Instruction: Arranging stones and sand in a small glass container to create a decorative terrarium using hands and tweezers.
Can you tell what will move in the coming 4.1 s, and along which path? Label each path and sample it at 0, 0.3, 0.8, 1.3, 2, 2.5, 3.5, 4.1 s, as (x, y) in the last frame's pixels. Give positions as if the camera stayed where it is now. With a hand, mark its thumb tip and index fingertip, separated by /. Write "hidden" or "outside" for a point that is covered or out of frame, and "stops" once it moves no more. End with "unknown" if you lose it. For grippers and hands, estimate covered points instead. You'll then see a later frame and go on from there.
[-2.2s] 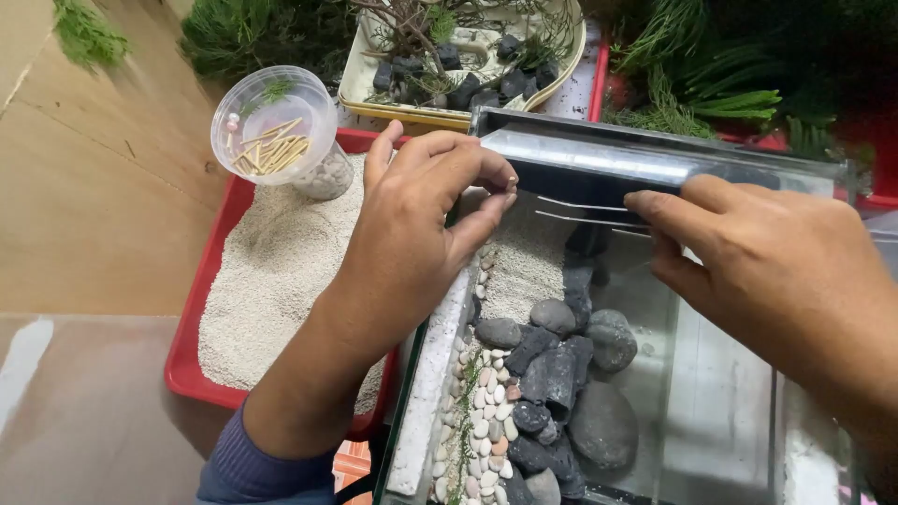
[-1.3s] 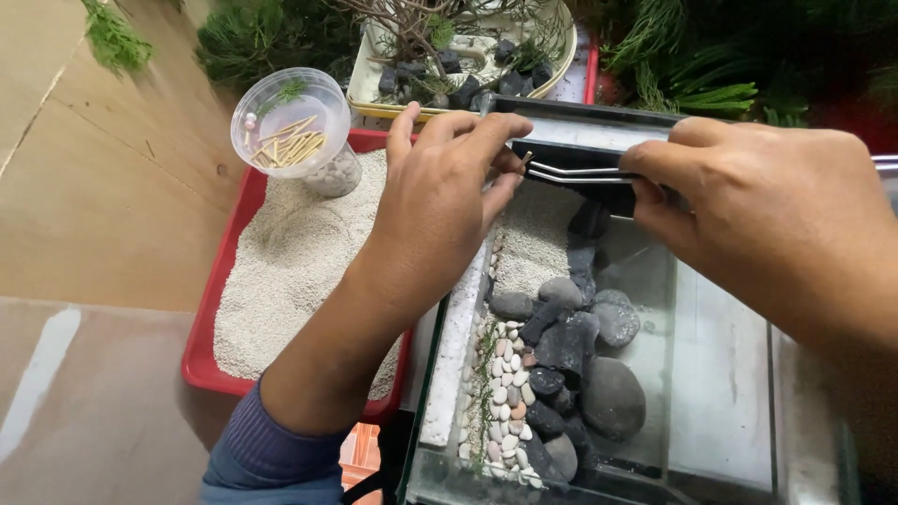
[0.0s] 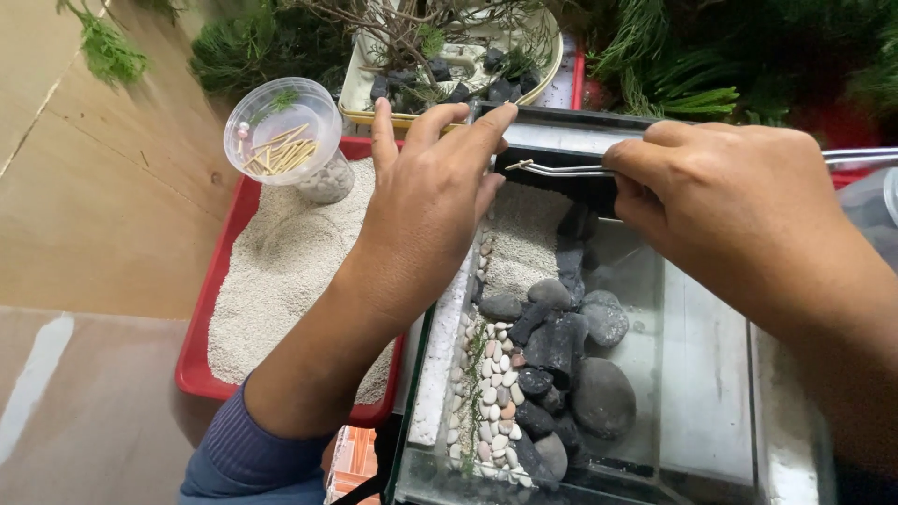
long metal tweezers: (596, 171) (584, 182) (725, 157) (710, 156) (711, 157) (580, 207) (678, 200) (678, 195)
left hand: (498, 179)/(511, 107) (483, 173)/(530, 135) (510, 206)/(510, 201) (529, 193)/(523, 213) (521, 213)/(510, 231) (505, 207)/(524, 208) (534, 193)/(510, 211) (537, 210)/(521, 198)
right hand: (627, 178)/(637, 183) (613, 187)/(630, 189) (582, 224)/(592, 229) (604, 225)/(595, 235) (601, 213)/(594, 226) (605, 205)/(640, 226) (733, 209)/(713, 183) (727, 200)/(718, 189)

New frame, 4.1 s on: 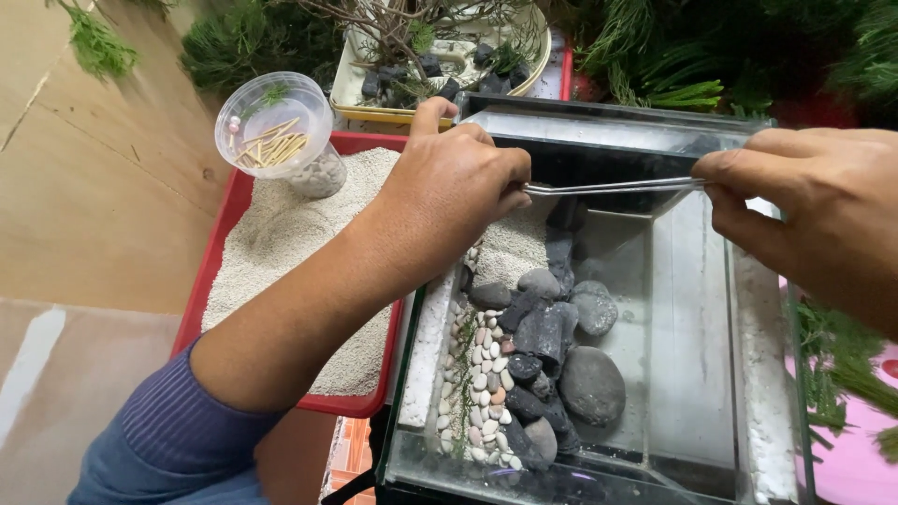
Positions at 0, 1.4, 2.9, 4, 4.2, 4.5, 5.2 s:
long metal tweezers: (662, 185) (601, 196) (597, 202) (592, 203) stops
left hand: (526, 201)/(510, 189) (514, 203)/(488, 199) (499, 204)/(487, 232) (499, 206)/(484, 231) (503, 208)/(482, 231) (501, 207)/(489, 228) (500, 215)/(484, 228)
right hand: (709, 189)/(701, 179) (636, 195)/(665, 208) (638, 199)/(659, 214) (631, 200)/(653, 215) stops

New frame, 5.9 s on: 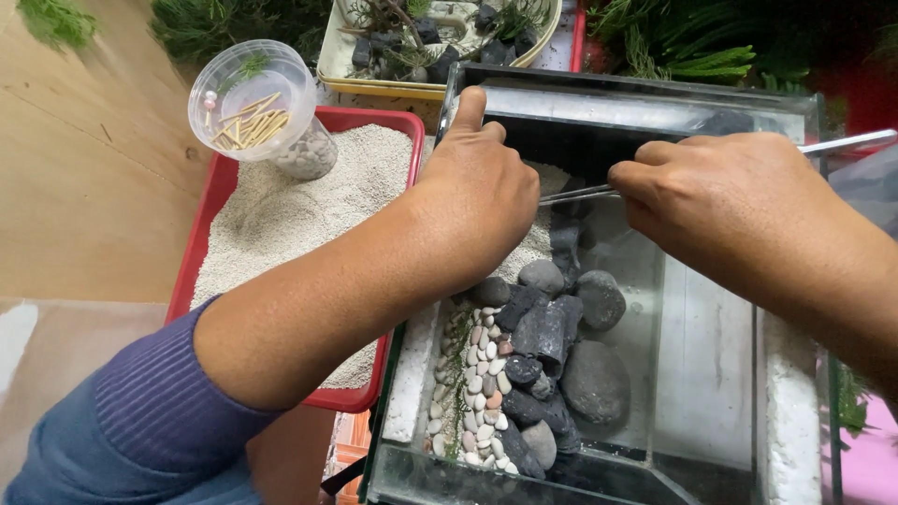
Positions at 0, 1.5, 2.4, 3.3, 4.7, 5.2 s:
long metal tweezers: (600, 191) (600, 188) (623, 190) (643, 176) (632, 171) (629, 176)
left hand: (506, 205)/(490, 214) (499, 201)/(484, 217) (499, 205)/(482, 218) (555, 163)/(535, 171) (474, 218)/(472, 147) (476, 225)/(475, 152)
right hand: (646, 192)/(664, 206) (648, 190)/(666, 204) (667, 189)/(696, 217) (695, 180)/(706, 205) (691, 168)/(699, 196) (678, 172)/(670, 168)

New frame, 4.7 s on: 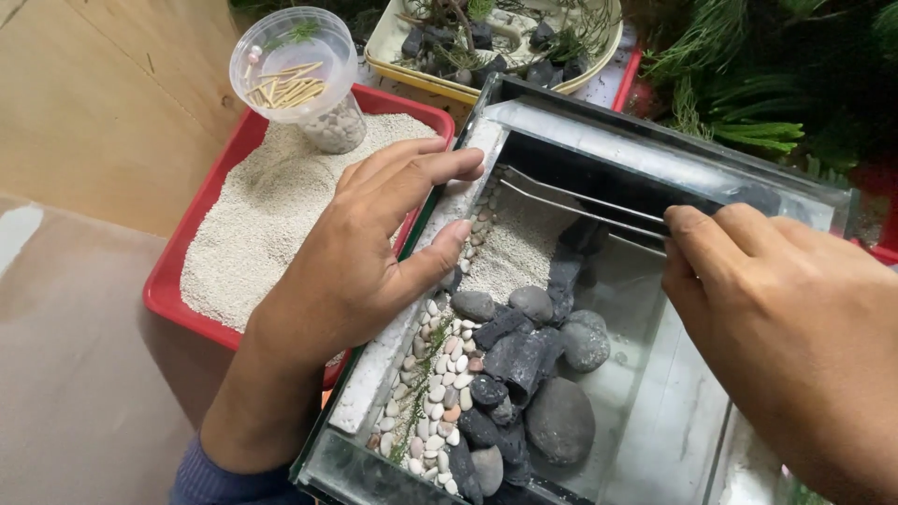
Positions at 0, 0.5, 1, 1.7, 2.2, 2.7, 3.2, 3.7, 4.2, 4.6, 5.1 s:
long metal tweezers: (638, 222) (634, 226) (631, 222) (639, 220) (635, 222) (638, 223) (640, 217) (697, 227) (667, 241) (665, 238) (652, 241)
left hand: (464, 231)/(480, 161) (464, 238)/(482, 166) (447, 223)/(464, 162) (433, 211)/(442, 143) (270, 49)/(282, 51) (278, 49)/(292, 69) (334, 31)/(325, 29) (485, 141)/(529, 133) (515, 152)/(535, 167) (514, 169)/(526, 187) (521, 172)/(524, 194)
right hand: (697, 234)/(698, 263) (684, 234)/(677, 228) (677, 240)/(669, 229) (682, 233)/(671, 213) (676, 238)/(666, 214) (678, 240)/(671, 214) (676, 228)/(669, 210) (758, 251)/(744, 229) (727, 270)/(720, 278) (715, 261)/(719, 287) (709, 272)/(708, 290)

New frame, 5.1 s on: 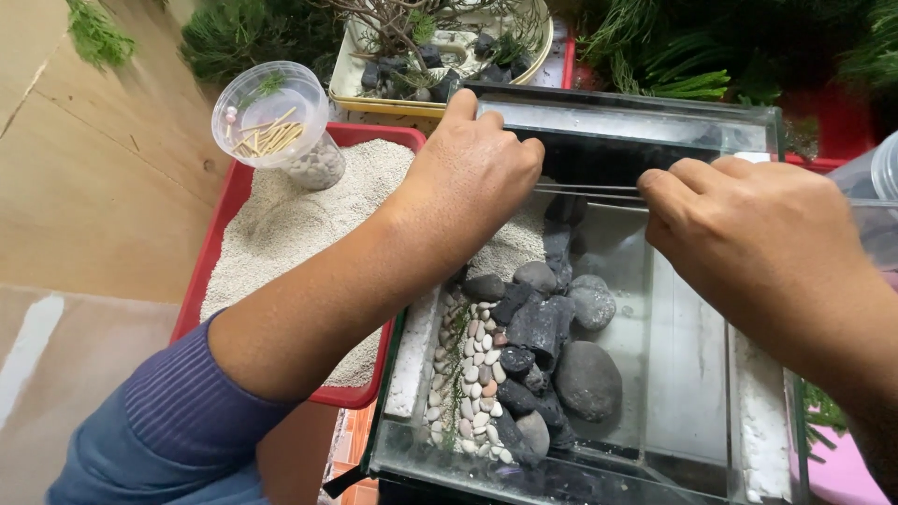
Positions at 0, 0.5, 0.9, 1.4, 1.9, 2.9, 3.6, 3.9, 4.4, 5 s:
long metal tweezers: (626, 192) (622, 193) (604, 190) (594, 189) (586, 194) (582, 198) (580, 200) (581, 200) (612, 181) (613, 175)
left hand: (496, 162)/(503, 180) (498, 164)/(501, 180) (497, 161)/(503, 172) (508, 177)/(499, 187) (500, 184)/(492, 201) (504, 186)/(490, 204) (508, 206)/(489, 220) (529, 201)/(489, 212) (496, 202)/(481, 219) (500, 200)/(488, 202)
right hand: (680, 205)/(684, 221) (678, 205)/(682, 224) (646, 197)/(658, 209) (638, 199)/(652, 203) (636, 200)/(642, 207) (628, 200)/(633, 210) (622, 202)/(633, 212) (624, 200)/(633, 213) (672, 196)/(674, 216) (676, 191)/(674, 209)

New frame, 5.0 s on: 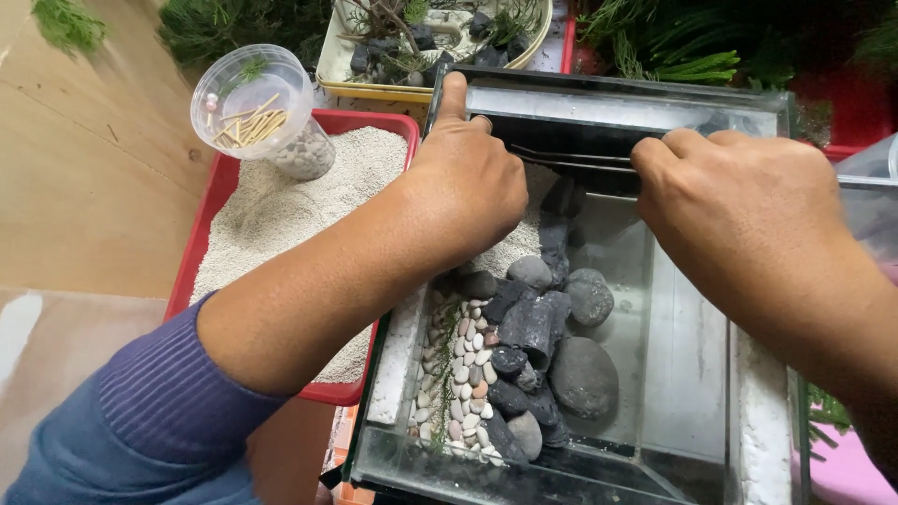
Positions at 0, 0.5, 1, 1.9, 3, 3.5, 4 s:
left hand: (498, 191)/(485, 193) (502, 177)/(481, 193) (502, 178)/(481, 188) (506, 167)/(479, 195) (285, 7)/(297, 85) (241, 87)/(250, 90) (243, 95)/(262, 110)
right hand: (684, 182)/(681, 201) (679, 171)/(680, 198) (680, 169)/(681, 197) (687, 171)/(685, 201) (663, 161)/(687, 186) (666, 155)/(681, 181) (675, 161)/(689, 188)

